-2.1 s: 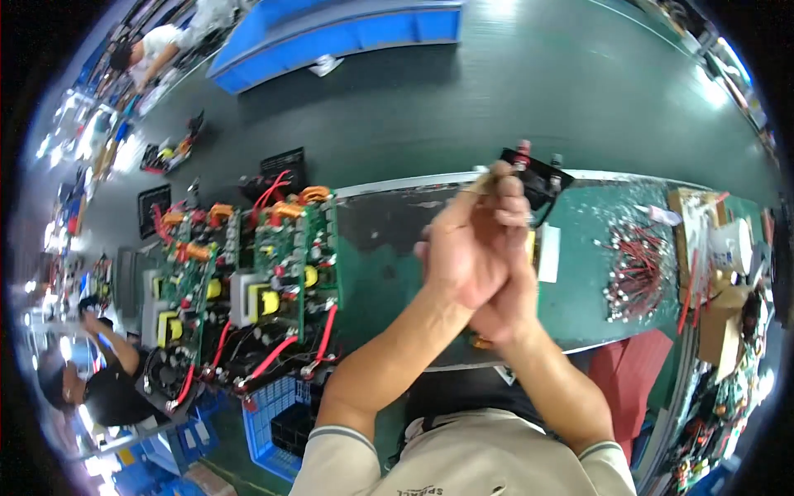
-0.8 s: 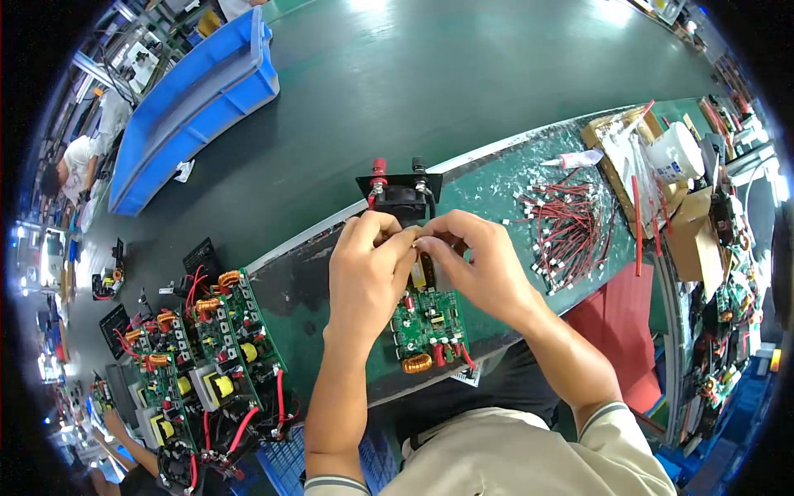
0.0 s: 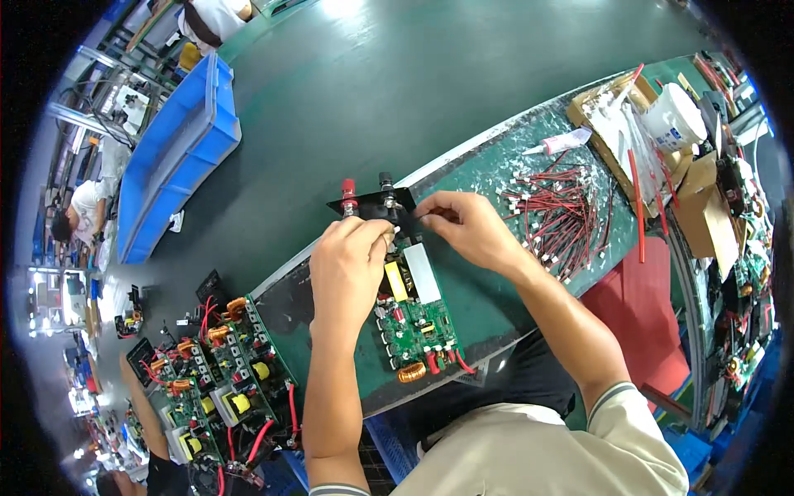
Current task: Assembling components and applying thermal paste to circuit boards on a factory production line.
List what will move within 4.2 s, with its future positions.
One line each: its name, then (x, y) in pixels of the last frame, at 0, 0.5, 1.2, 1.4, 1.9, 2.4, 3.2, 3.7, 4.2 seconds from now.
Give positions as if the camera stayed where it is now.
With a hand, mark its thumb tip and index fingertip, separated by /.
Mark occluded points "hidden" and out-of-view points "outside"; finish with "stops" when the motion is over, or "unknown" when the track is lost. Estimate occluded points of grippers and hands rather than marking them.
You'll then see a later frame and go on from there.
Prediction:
black fan panel with terminals: (373, 206) (371, 206) (368, 202) (375, 207) (382, 208) (388, 207) (388, 207) (377, 219) (374, 222)
left hand: (379, 239)/(381, 227) (388, 235)/(369, 226) (388, 228)/(372, 213) (308, 203)/(310, 186) (364, 220)/(357, 185) (395, 221)/(395, 176) (397, 234)/(401, 181) (414, 281)/(398, 233) (411, 281)/(395, 242)
right hand: (428, 217)/(422, 212) (414, 225)/(405, 219) (412, 219)/(403, 218) (426, 210)/(417, 206) (427, 210)/(424, 218) (429, 232)/(424, 231) (427, 232)/(422, 233) (427, 239)/(419, 237) (426, 243)/(419, 242)

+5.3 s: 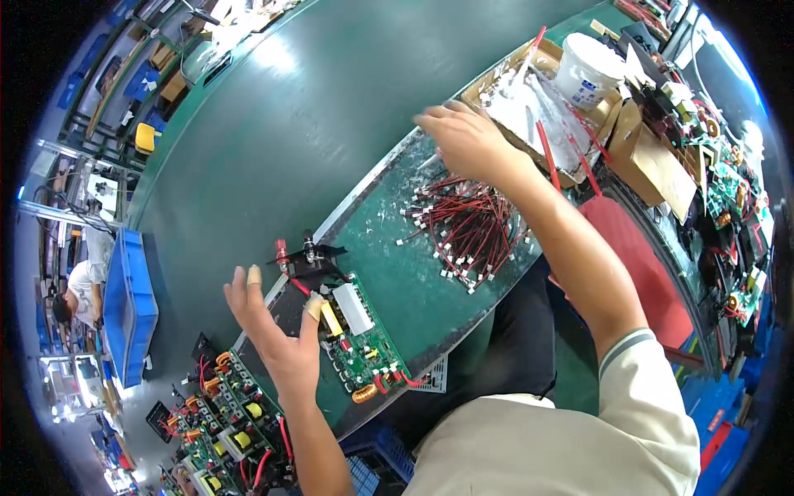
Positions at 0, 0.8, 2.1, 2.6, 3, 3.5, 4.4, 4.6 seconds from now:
green circuit board: (354, 337) (354, 337) (354, 337) (354, 337) (354, 337) (357, 329) (324, 346) (323, 346)
black fan panel with terminals: (306, 259) (306, 259) (306, 259) (306, 259) (312, 260) (318, 247) (271, 372) (269, 381)
white and pink glue tube: hidden (336, 236) (394, 277) (396, 276) (436, 160) stops
left hand: (317, 300)/(262, 267) (303, 258)/(265, 239) unknown
right hand: (439, 151)/(419, 133) (360, 243)/(355, 222) (402, 265)/(390, 266) (402, 266)/(391, 263) (438, 148)/(443, 143) (447, 373)/(458, 358) (367, 262)/(348, 256) (422, 217)/(400, 213)

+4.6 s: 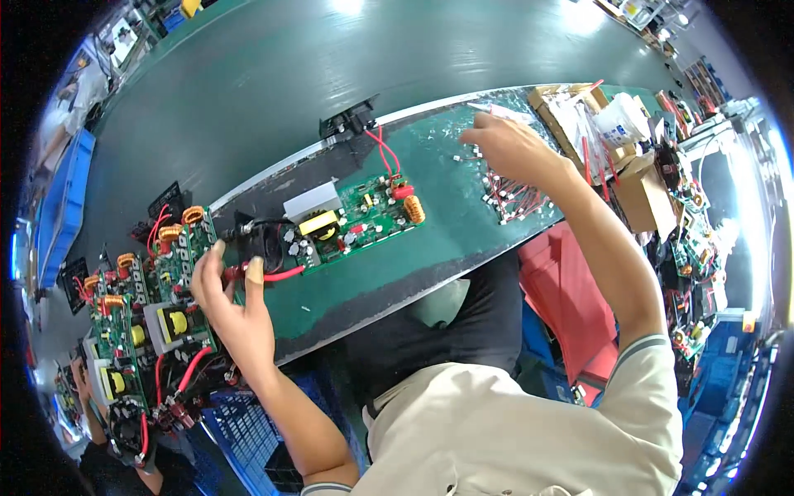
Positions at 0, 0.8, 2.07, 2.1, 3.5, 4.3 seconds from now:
thin red and black connector wire: hidden (548, 104) (430, 152) (420, 154) (362, 173) (356, 168)
left hand: (253, 261)/(224, 249) (467, 376)/(476, 354) (334, 207)/(310, 175) (336, 218)/(319, 182) (366, 269)/(346, 223) (367, 260)/(340, 222)
right hand: (480, 150)/(460, 140) (546, 90)/(543, 87) (400, 173)/(394, 174) (394, 175)/(390, 177) (352, 201)/(354, 196) (348, 197)/(353, 195)

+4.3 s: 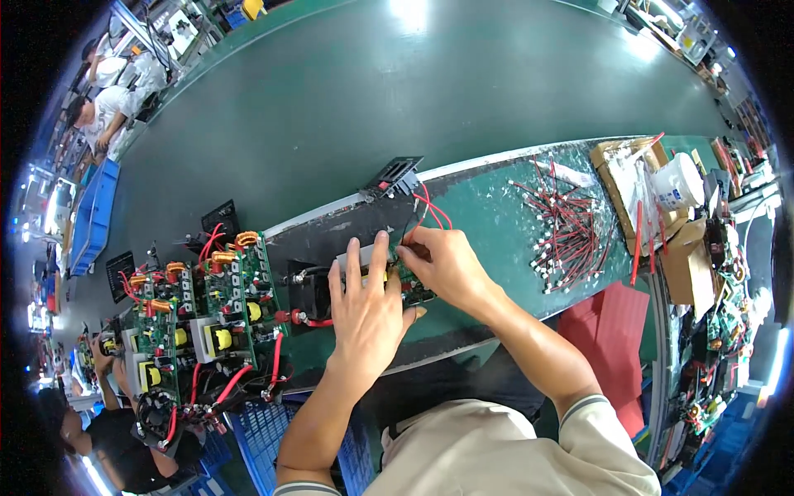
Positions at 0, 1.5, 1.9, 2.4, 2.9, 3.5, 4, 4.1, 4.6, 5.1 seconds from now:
black vented socket panel: (393, 179) (415, 168) (512, 196) (520, 233) (510, 220) (502, 224) (497, 234) (498, 235) (508, 230) (508, 230)
thin red and black connector wire: (413, 221) hidden (428, 267) (444, 257) (448, 258) (453, 254) (451, 252) (451, 252) (449, 249) (456, 264)
left hand: (413, 310)/(392, 271) (469, 278)/(472, 271) (453, 277)/(462, 264) (459, 262)/(467, 249) (455, 261)/(464, 248) (453, 257)/(464, 244) (454, 262)/(457, 254) (454, 261)/(458, 254) (447, 260)/(457, 243) (448, 268)/(459, 255)
right hand: (402, 250)/(408, 246) (373, 197)/(381, 187) (527, 212)/(540, 184) (507, 251)/(522, 228) (491, 247)/(502, 226) (482, 254)/(483, 240) (479, 265)/(485, 245) (478, 265)/(484, 247) (498, 254)/(516, 265) (463, 267)/(458, 282)

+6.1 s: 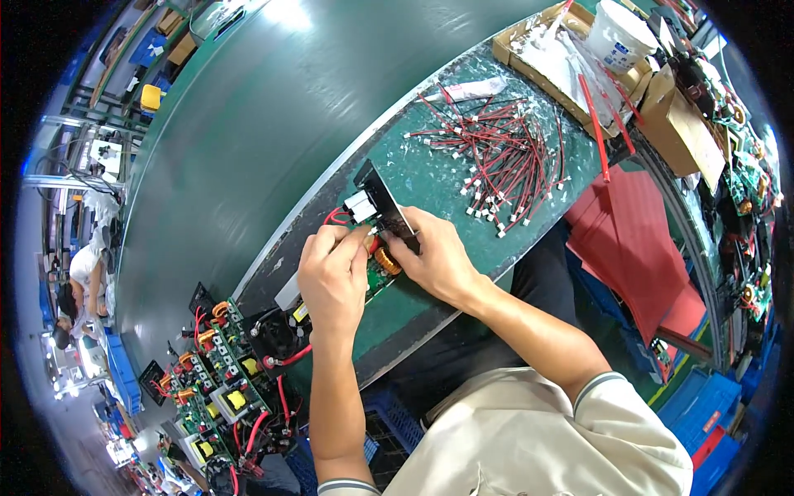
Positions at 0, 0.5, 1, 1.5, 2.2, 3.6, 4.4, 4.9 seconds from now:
black vented socket panel: (382, 206) (361, 189) (369, 187) stops
red-handled paste brush: (594, 124) (594, 124) (594, 124) (594, 124) (594, 124) (594, 124) (630, 83) (679, 128)
thin red and black connector wire: (370, 234) (354, 242) (337, 251) stops
left hand: (358, 244)/(362, 228) (354, 244)/(348, 221) (378, 302)/(322, 260) (383, 306)/(320, 264) (381, 303)/(318, 268) (236, 266)/(218, 255) (262, 254)/(253, 239) (274, 237)/(263, 224)
right hand: (390, 238)/(386, 211) (388, 216)/(393, 187) (401, 285)/(363, 242) (404, 295)/(370, 248) (399, 297)/(371, 253) (601, 149)/(591, 120) (601, 77)/(600, 70) (650, 125)/(638, 102)

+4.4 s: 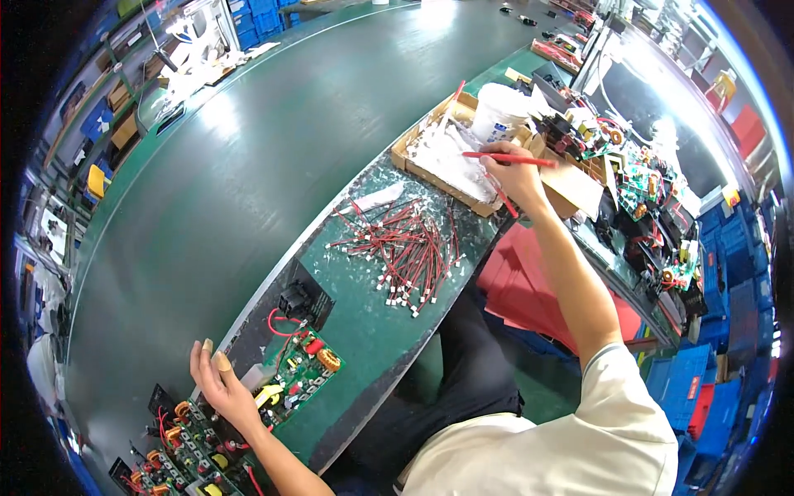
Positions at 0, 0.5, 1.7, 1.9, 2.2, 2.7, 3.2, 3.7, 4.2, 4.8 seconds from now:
green circuit board: (285, 384) (285, 384) (285, 384) (285, 384) (285, 384) (285, 384) (285, 384) (285, 384) (276, 364) (176, 241)
black fan panel with terminals: (233, 434) (233, 434) (233, 434) (233, 434) (233, 434) (233, 434) (233, 434) (224, 420) (216, 408) (144, 278)
black vented socket panel: (303, 296) (303, 296) (303, 296) (303, 296) (303, 296) (303, 296) (303, 296) (303, 296) (316, 287) (188, 181)
red-handled paste brush: (506, 157) (532, 190) (376, 424) (362, 426) (347, 432) (375, 398) (357, 421) (526, 276) (481, 189) hidden
left hand: (217, 356)/(206, 344) (228, 340)/(217, 329) (263, 331)/(240, 315) (262, 331)/(238, 315) (263, 328)/(242, 312) (262, 334)/(243, 318) (263, 335)/(243, 319) (231, 361)/(200, 345) (204, 399)/(159, 375) (125, 295)/(90, 287)
right hand: (483, 160)/(482, 153) (514, 195)/(502, 180) (352, 397)/(336, 398) (344, 398)/(328, 401) (334, 390)/(316, 389) (372, 371)/(355, 360) (344, 404)/(322, 407) (489, 239)/(482, 218) (490, 184)/(478, 165) (389, 328)/(370, 324)

